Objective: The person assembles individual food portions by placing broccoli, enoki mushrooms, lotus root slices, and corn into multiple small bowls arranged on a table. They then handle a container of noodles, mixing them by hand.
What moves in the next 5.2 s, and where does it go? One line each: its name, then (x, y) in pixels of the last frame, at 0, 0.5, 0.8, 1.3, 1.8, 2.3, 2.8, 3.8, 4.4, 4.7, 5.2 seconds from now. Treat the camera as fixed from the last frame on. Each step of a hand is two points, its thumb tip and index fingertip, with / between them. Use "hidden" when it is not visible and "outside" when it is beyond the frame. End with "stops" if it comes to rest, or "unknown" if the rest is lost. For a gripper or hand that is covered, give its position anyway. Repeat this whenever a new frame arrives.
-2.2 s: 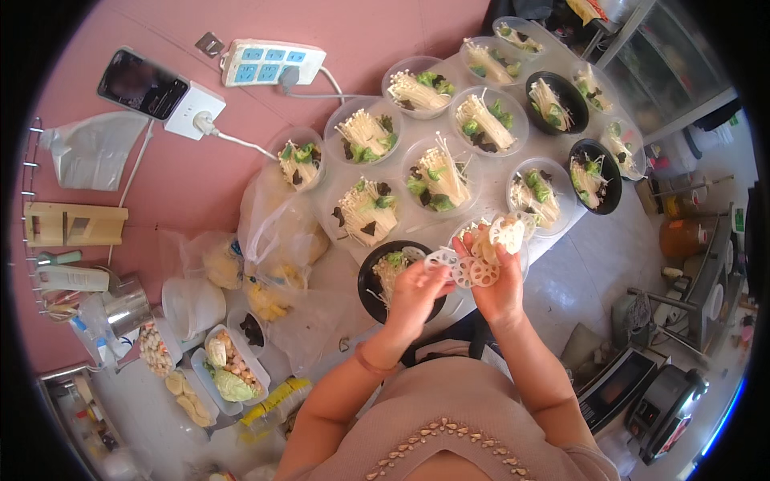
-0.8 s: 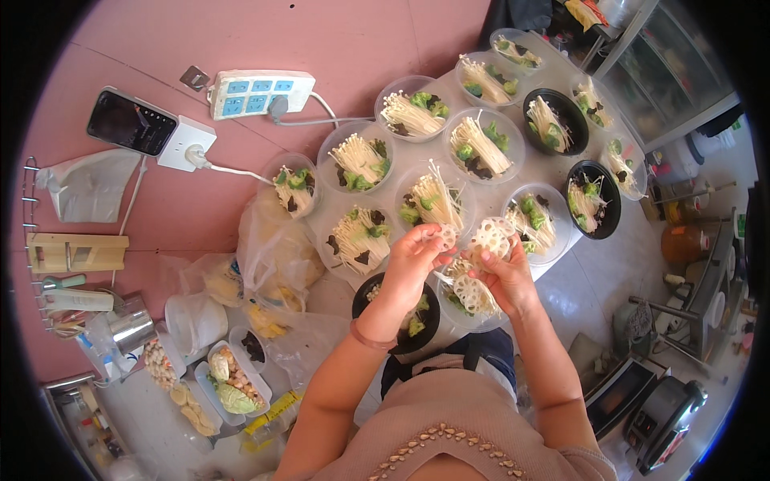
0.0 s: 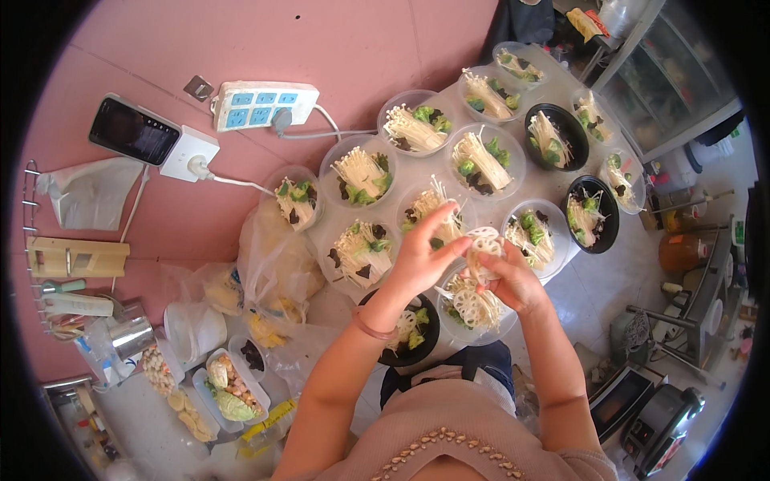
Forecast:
handful of lotus root slices: (484, 250) (511, 232) (501, 248) (521, 236) (404, 191) (421, 213) (433, 206) (417, 240) (398, 250) (400, 243) (376, 254)
lotus root slice: hidden (409, 216) (392, 216) (398, 213) (336, 190) hidden hidden (371, 186) stops
few lotus root slices: hidden hidden hidden hidden hidden hidden hidden (367, 254) (377, 265) (375, 264) (356, 272)
left hand: (461, 240)/(455, 208) (403, 213)/(405, 213) (397, 214)/(394, 209) (401, 213)/(401, 208) (341, 186)/(333, 174) (410, 209)/(411, 197) (412, 226)/(397, 209) (362, 251)/(367, 250) (385, 269)/(374, 257) (366, 262)/(367, 258) (342, 266)/(345, 267)
right hand: (482, 254)/(476, 235) (520, 222)/(508, 209) (493, 251)/(485, 230) (518, 237)/(507, 212) (398, 185)/(390, 174) (418, 211)/(412, 203) (444, 199)/(428, 190) (418, 238)/(420, 229) (397, 252)/(395, 245) (399, 250)/(399, 247) (380, 258)/(380, 265)

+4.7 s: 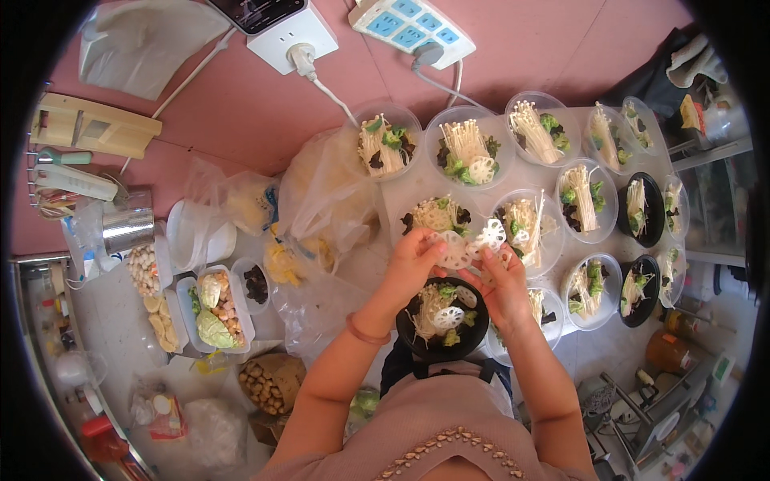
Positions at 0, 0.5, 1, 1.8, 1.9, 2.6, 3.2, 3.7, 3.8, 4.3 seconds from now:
handful of lotus root slices: (490, 242) (463, 242) (457, 205) (420, 141) (413, 149) (412, 116) (569, 143) (580, 139) (573, 141) (603, 147)
few lotus root slices: (452, 250) (430, 250) (386, 205) (385, 163) (383, 160) (367, 144) (463, 125) (513, 116) (510, 116) (527, 124)
left hand: (444, 244)/(445, 240) (418, 239)/(419, 240) (373, 198)/(381, 195) (389, 168)/(378, 158) (388, 165)/(376, 154) (362, 138)/(366, 137) (457, 122)/(461, 119) (510, 117)/(511, 117) (507, 119)/(508, 120) (525, 128)/(520, 128)
right hand: (488, 249)/(485, 245) (467, 250)/(461, 256) (464, 208)/(462, 224) (421, 154)/(422, 159) (418, 158)/(421, 162) (418, 126)/(422, 129) (569, 136)/(565, 133) (583, 126)/(579, 128) (580, 130)/(579, 132) (606, 150)/(599, 139)

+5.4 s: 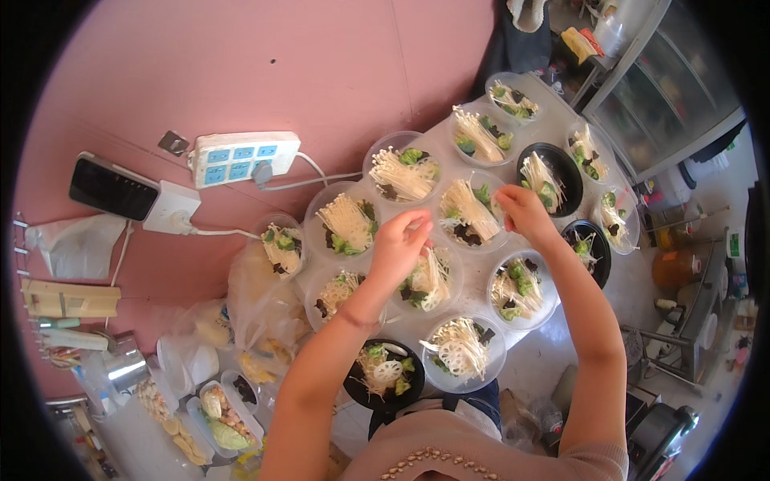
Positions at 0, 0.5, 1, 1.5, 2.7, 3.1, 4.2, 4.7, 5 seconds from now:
handful of lotus root slices: hidden hidden hidden hidden hidden (204, 343) (430, 399) (556, 339) (568, 309)
left hand: (428, 228)/(428, 218) (317, 404)/(316, 396) (293, 437)/(290, 431) (267, 451)/(263, 446) (278, 456)/(277, 452) (279, 457)/(278, 453) (406, 396)/(416, 390) (535, 329)/(533, 326) (525, 295)/(514, 279)
right hand: (498, 197)/(494, 202) (500, 186)/(497, 187) (492, 175)/(488, 159) (187, 371)/(179, 367) (221, 356)/(211, 347) (210, 345)/(203, 342) (428, 419)/(429, 381) (562, 336)/(558, 322) (571, 304)/(566, 291)

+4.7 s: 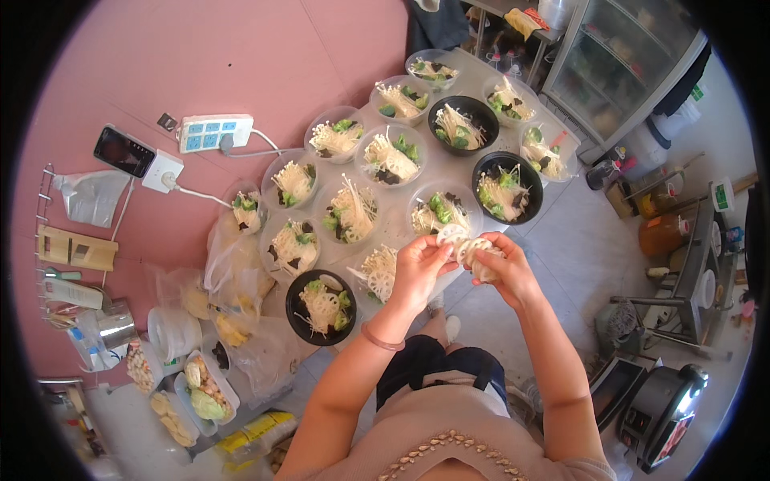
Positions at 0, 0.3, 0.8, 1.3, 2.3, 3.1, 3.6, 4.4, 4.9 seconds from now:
handful of lotus root slices: (478, 256) (490, 228) (530, 192) (529, 165) (483, 142) (492, 127) (490, 129) (506, 136) (501, 131)
few lotus root slices: hidden hidden hidden (489, 159) (441, 131) (440, 129) (449, 124) (435, 137) (448, 134)
left hand: (450, 245)/(449, 243) (440, 218)/(428, 205) (489, 190)/(484, 183) (494, 156)/(489, 151) (455, 125)/(446, 120) (454, 129)/(441, 113) (464, 125)/(458, 114) (442, 134)/(433, 129) (451, 131)/(445, 125)
right hand: (481, 250)/(478, 240) (489, 221)/(487, 213) (536, 184)/(533, 182) (530, 157)/(527, 151) (484, 141)/(481, 137) (500, 121)/(491, 118) (491, 126)/(488, 125) (498, 125)/(492, 130) (496, 119)/(485, 122)

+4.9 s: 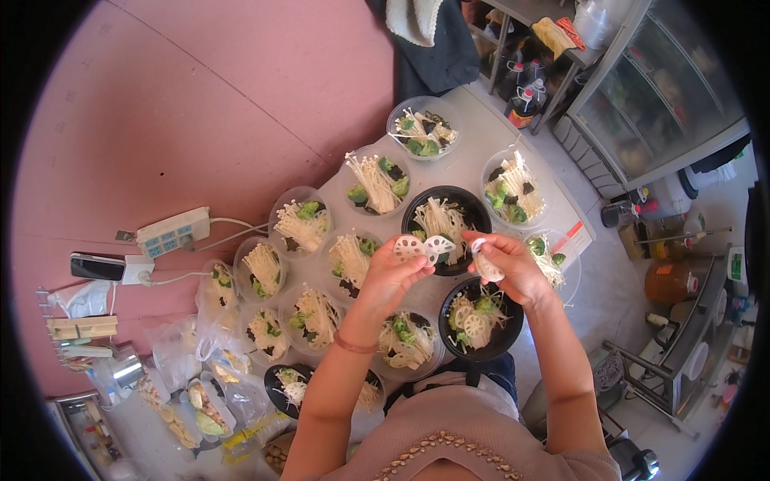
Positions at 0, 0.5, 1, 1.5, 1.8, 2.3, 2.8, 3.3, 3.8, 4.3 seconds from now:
handful of lotus root slices: (486, 261) (471, 236) (421, 192) (398, 189) (403, 206) (418, 205) (402, 216) (432, 129) (476, 164) (547, 184)
few lotus root slices: (422, 249) (412, 238) (382, 179) (386, 179) stops
left hand: (423, 256)/(419, 240) (414, 245)/(410, 227) (387, 194)/(371, 174) (398, 200)/(391, 194) (387, 209)/(386, 210) (403, 216)/(391, 199) (390, 234)/(390, 223) (397, 187)/(394, 177) (407, 211)/(402, 203) (407, 261)/(408, 247)
right hand: (483, 244)/(470, 242) (475, 224)/(465, 218) (426, 186)/(421, 174) (401, 179)/(402, 171) (410, 203)/(414, 189) (428, 204)/(436, 192) (408, 211)/(416, 194) (434, 128)/(441, 118) (484, 156)/(479, 157) (556, 172)/(554, 172)

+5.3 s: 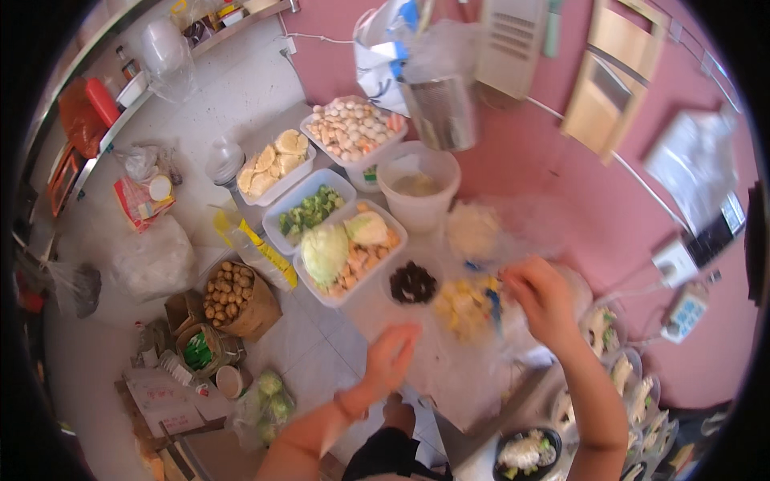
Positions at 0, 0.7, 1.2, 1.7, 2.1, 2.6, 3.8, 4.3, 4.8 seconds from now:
handful of lotus root slices: hidden hidden (420, 186) (436, 217) (593, 467) outside outside outside outside
left hand: (408, 340)/(412, 332) (339, 360)/(341, 353) (332, 357)/(334, 351) (376, 293)/(387, 283) (584, 471)/(592, 464) outside outside outside outside
right hand: (521, 285)/(515, 281) (419, 214)/(417, 200) (424, 197)/(420, 187) (445, 215)/(443, 206) (593, 477)/(598, 463) unknown

